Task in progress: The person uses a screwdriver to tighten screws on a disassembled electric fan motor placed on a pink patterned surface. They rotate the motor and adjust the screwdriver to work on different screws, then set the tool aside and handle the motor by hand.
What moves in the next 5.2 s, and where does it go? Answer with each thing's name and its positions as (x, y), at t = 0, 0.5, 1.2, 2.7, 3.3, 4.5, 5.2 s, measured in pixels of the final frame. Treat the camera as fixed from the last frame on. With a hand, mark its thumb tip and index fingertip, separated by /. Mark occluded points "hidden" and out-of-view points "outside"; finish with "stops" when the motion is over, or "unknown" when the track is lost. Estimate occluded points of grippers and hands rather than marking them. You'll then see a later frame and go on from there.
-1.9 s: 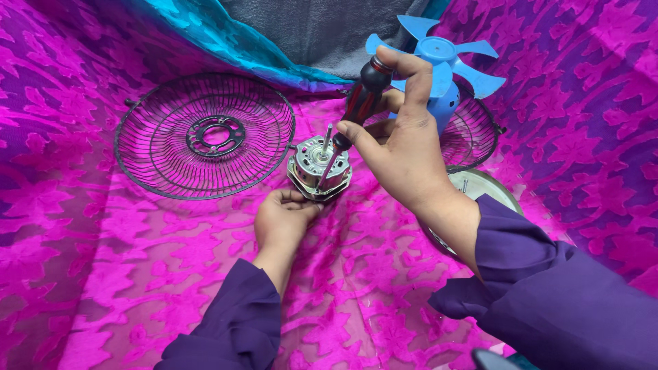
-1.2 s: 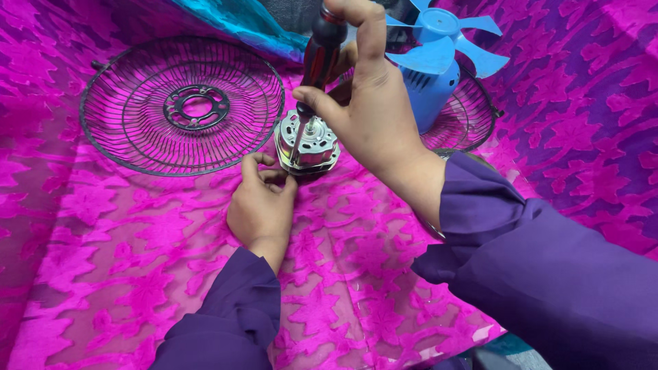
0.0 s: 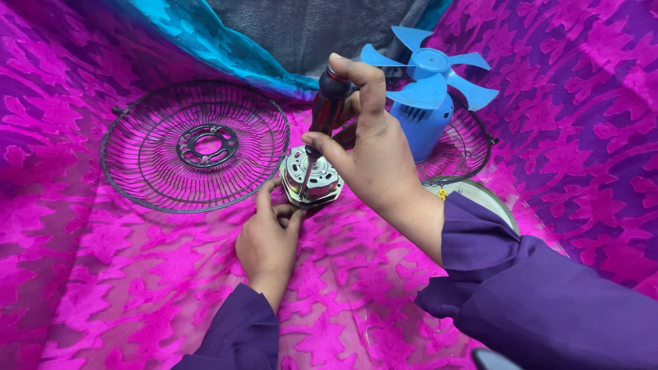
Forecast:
red and black screwdriver: (322, 125) (322, 123) (320, 123) (311, 133) (309, 133) (314, 141) (306, 139)
left hand: (302, 214)/(277, 181) (295, 211)/(271, 179) (295, 209)/(283, 209) (299, 211)/(274, 201) stops
right hand: (305, 139)/(342, 60) (307, 138)/(341, 61) (305, 140)/(338, 62) (313, 77)/(327, 69) (303, 89)/(325, 72) (320, 100)/(334, 89) (313, 98)/(312, 76)

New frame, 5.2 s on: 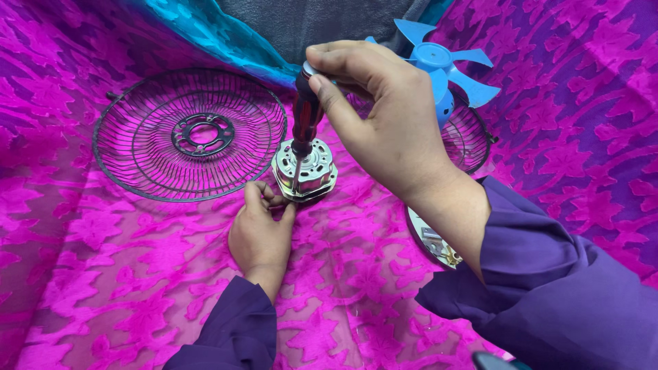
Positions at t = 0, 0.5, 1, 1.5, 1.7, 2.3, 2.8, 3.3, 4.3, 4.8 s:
red and black screwdriver: (304, 126) (307, 128) (305, 128) (312, 131) (328, 127) (344, 235) (328, 246) stops
silver metal fan motor: (304, 172) (305, 172) (305, 169) (305, 170) (306, 168) (307, 167) (305, 165) (305, 162) (324, 180) (324, 182)
left hand: (292, 205)/(267, 196) (292, 205)/(267, 197) (293, 204)/(268, 197) (294, 203)/(268, 198) (293, 201)/(269, 196) (293, 203)/(270, 193) (293, 201)/(270, 190) (288, 189)/(271, 180) (305, 157)/(300, 148) (303, 162)/(304, 150)
right hand: (313, 85)/(313, 62) (305, 82)/(327, 65) (300, 88)/(328, 72) (299, 95)/(350, 75) (338, 98)/(378, 64) (367, 206)/(372, 200) (312, 205)/(298, 178) (312, 194)/(293, 168) (320, 174)/(336, 161) (318, 176)/(334, 162)

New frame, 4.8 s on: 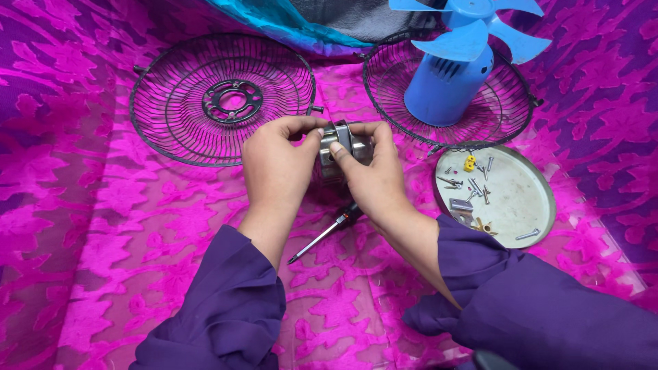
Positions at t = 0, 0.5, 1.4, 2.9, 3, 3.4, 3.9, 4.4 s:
left hand: (317, 131)/(318, 118) (318, 135)/(316, 122) (332, 137)/(329, 124) (330, 128)/(322, 124) (331, 125)/(323, 123) (332, 120)/(318, 123) (319, 134)/(316, 127) (320, 135)/(316, 129)

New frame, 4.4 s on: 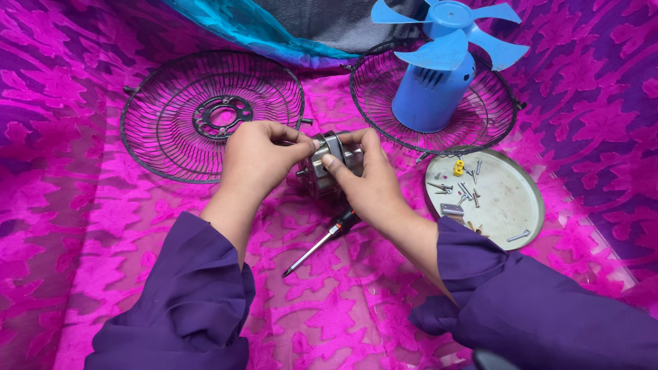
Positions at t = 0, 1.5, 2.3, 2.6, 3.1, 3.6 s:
left hand: (308, 147)/(304, 142) (306, 145)/(303, 140) (311, 140)/(302, 137) (310, 141)/(300, 140) (319, 154)/(312, 148) (327, 142)/(321, 142)
right hand: (327, 159)/(342, 142) (325, 158)/(341, 140) (327, 156)/(342, 138) (329, 157)/(341, 140) (336, 158)/(336, 136) (342, 148)/(335, 128)

